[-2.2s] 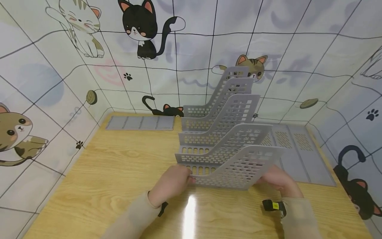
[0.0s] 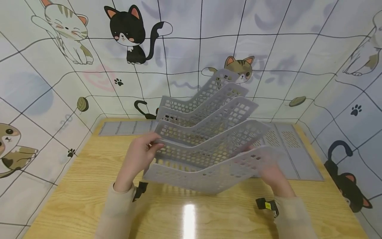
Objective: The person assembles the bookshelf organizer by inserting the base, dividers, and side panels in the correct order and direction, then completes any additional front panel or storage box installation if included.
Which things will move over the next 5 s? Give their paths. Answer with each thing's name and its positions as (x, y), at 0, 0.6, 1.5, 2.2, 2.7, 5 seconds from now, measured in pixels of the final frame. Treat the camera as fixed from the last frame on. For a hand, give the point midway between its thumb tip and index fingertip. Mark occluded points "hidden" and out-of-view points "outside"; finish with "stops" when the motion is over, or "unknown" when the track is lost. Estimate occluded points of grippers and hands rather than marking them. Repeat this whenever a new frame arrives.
gray perforated divider rack: (206, 138) (198, 141) (199, 145) (198, 146) (190, 148) (179, 153)
left hand: (165, 146) (160, 142) (167, 142) (170, 136) (174, 137) (148, 132)

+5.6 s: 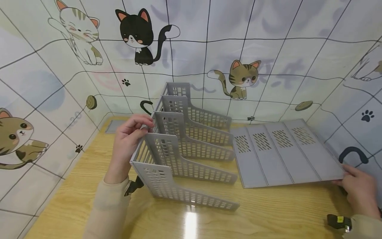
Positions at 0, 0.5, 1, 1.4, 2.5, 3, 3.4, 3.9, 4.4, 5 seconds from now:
gray perforated divider rack: (179, 150) (179, 149) (174, 150) (163, 151) (161, 152) (167, 150) (171, 146) (175, 144) (175, 143) (176, 141)
large gray slotted panel: (284, 151) (289, 154) (296, 156) (283, 160) (272, 169) (277, 170) (270, 171) (265, 164) (263, 158) (266, 158)
left hand: (151, 128) (151, 128) (144, 128) (131, 129) (129, 130) (133, 129) (138, 126) (141, 128) (144, 127) (145, 126)

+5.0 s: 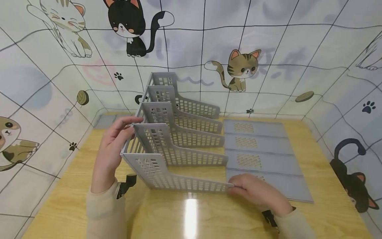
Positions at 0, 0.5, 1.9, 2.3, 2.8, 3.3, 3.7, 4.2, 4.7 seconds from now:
right hand: (233, 194) (236, 191) (234, 165) (230, 164) (230, 163) (233, 162) (232, 141) (229, 145) (231, 146)

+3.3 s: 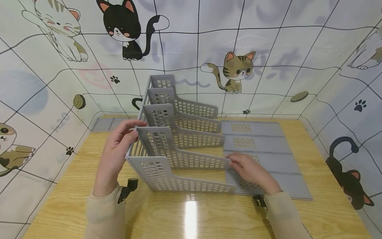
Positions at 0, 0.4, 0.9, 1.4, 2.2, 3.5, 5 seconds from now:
right hand: (230, 163) (229, 142) (227, 145) (228, 147) (230, 148) (225, 129) (223, 115)

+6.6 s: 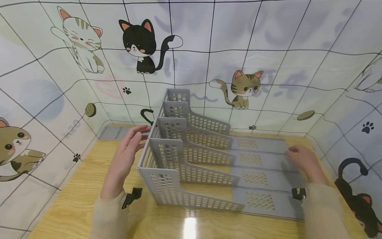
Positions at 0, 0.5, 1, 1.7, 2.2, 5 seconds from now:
gray perforated divider rack: (185, 155) (185, 155) (192, 156) (201, 157) (214, 159) (212, 157)
large gray slotted panel: (267, 170) (267, 170) (253, 169) (239, 167) (225, 168) (219, 167)
left hand: (148, 130) (160, 133) unknown
right hand: (292, 150) (303, 172) (291, 169) (275, 170) (263, 170) (259, 147)

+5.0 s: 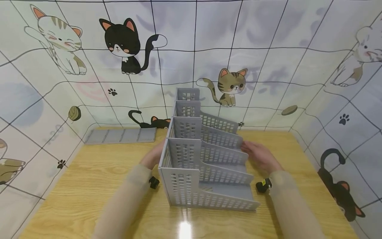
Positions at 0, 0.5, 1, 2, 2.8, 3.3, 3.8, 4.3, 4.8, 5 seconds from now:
gray perforated divider rack: (202, 155) (204, 157) (198, 157) (213, 157) (224, 157) (229, 157) (233, 154) stops
large gray slotted panel: (209, 165) (211, 166) (212, 166) (249, 164) (263, 158) (263, 156) (267, 153) stops
narrow gray front panel: (121, 136) (121, 136) (121, 136) (121, 136) (121, 136) (121, 136) (121, 136) (121, 136) (125, 142) (132, 151)
right hand: (247, 143) (246, 145) (251, 166) (285, 143) (291, 130) (291, 145) (288, 140) (291, 139) stops

